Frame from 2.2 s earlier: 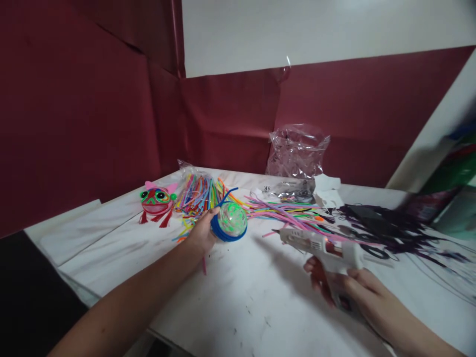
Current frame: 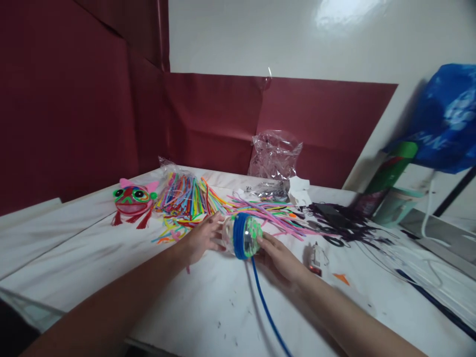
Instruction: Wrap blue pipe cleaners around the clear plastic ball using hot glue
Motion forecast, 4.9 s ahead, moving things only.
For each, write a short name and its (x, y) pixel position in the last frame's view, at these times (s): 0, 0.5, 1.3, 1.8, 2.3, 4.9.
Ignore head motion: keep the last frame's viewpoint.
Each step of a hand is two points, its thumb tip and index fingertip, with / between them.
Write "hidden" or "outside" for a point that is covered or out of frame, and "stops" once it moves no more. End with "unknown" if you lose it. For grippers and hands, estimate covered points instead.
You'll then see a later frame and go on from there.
blue pipe cleaner: (263, 302) (307, 321) (339, 257) (317, 261) (320, 284) (250, 293)
left hand: (224, 213)/(229, 222) (240, 245)/(230, 213) (238, 234)/(228, 222) (237, 240)/(233, 221) (237, 247)/(231, 218) (240, 258)/(234, 225)
right hand: (254, 236)/(247, 235) (257, 234)/(248, 242) (253, 241)/(250, 244) (250, 247)/(250, 251) (250, 250)/(249, 247) unknown

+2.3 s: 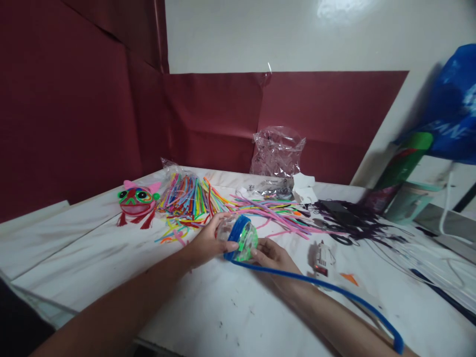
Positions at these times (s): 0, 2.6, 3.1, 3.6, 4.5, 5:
white hot glue gun: (327, 267) hidden hidden (299, 268) (299, 274) (300, 276)
blue pipe cleaner: (324, 284) (251, 292) (252, 292) (252, 293) stops
left hand: (237, 247)/(232, 217) (241, 257)/(235, 224) stops

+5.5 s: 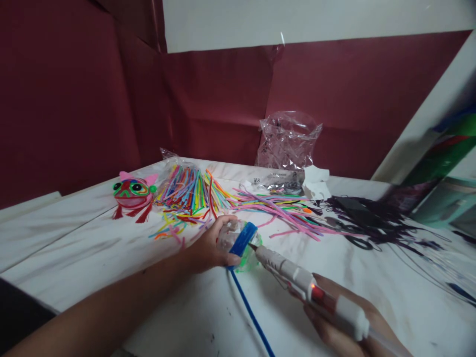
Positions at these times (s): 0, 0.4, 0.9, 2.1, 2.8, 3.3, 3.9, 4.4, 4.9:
white hot glue gun: (310, 288) (311, 285) (309, 289) (303, 305) (307, 298) (304, 304) (298, 311) (302, 306) (307, 302)

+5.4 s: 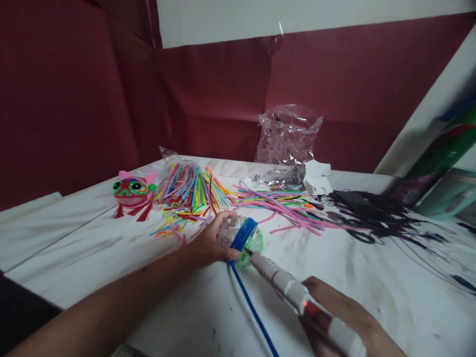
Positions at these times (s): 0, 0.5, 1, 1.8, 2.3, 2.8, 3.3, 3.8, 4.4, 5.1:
clear plastic ball with blue band: (241, 240) (241, 241) (241, 241) (241, 240) (241, 240) (241, 240) (236, 234) (233, 234) (232, 238) (232, 231)
white hot glue gun: (303, 301) (310, 290) (308, 293) (307, 296) (307, 298) (307, 298) (341, 267) (348, 287) (347, 277) (347, 277)
blue pipe cleaner: (251, 306) (251, 307) (251, 307) (251, 307) (251, 307) (251, 307) (254, 303) (271, 309) (302, 317) (287, 295)
left hand: (240, 258)/(237, 219) (239, 260)/(236, 219) (240, 261)/(237, 219) (240, 259)/(237, 219) (240, 258)/(236, 219) (240, 259)/(237, 219) (236, 248)/(231, 214) (236, 240)/(229, 213) (238, 243)/(228, 213) (238, 251)/(228, 208)
right hand: (318, 316)/(306, 320) (310, 304)/(309, 313) (314, 308)/(313, 318) unknown

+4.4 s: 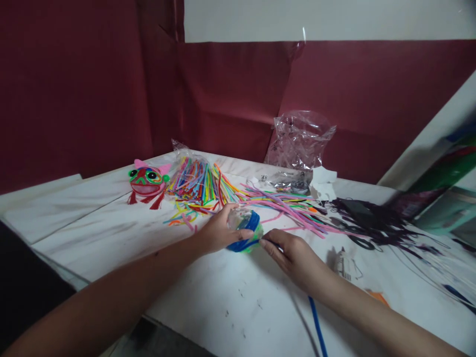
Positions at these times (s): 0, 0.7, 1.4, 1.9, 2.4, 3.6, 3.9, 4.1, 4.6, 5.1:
blue pipe cleaner: (312, 302) (296, 284) (300, 285) (303, 287) (277, 235) (270, 238) stops
left hand: (253, 234)/(241, 207) (252, 242)/(241, 203) (252, 243)/(242, 207) (252, 242)/(242, 207) (251, 246)/(244, 209) (252, 242)/(244, 213) stops
right hand: (262, 241)/(263, 251) (260, 227)/(262, 239) (261, 231)/(261, 236) (261, 232)/(263, 237) (264, 232)/(267, 238) (260, 238)/(260, 241) stops

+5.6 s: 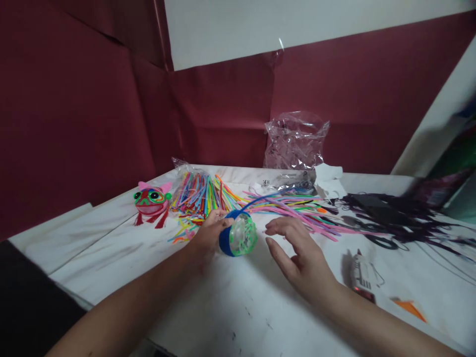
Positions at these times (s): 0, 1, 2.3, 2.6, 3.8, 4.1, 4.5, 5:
clear plastic ball with blue band: (237, 234) (234, 226) (247, 246) (248, 245) (249, 245) (248, 239) (251, 236) (254, 229)
blue pipe cleaner: (259, 198) (241, 187) (269, 217) (270, 215) (285, 213) (278, 215) (284, 228) (258, 226)
left hand: (234, 220)/(229, 216) (223, 210)/(238, 216) (246, 238)/(237, 224) (243, 230)/(238, 223) (241, 226)/(241, 222) (235, 217)/(232, 226) (237, 218)/(234, 221) (246, 239)/(238, 214)
right hand: (271, 239)/(268, 238) (259, 256)/(247, 239) (247, 258)/(253, 227) (249, 255)/(254, 227) (250, 258)/(255, 229) (253, 244)/(258, 223) (266, 223)/(255, 225) (272, 216)/(257, 223)

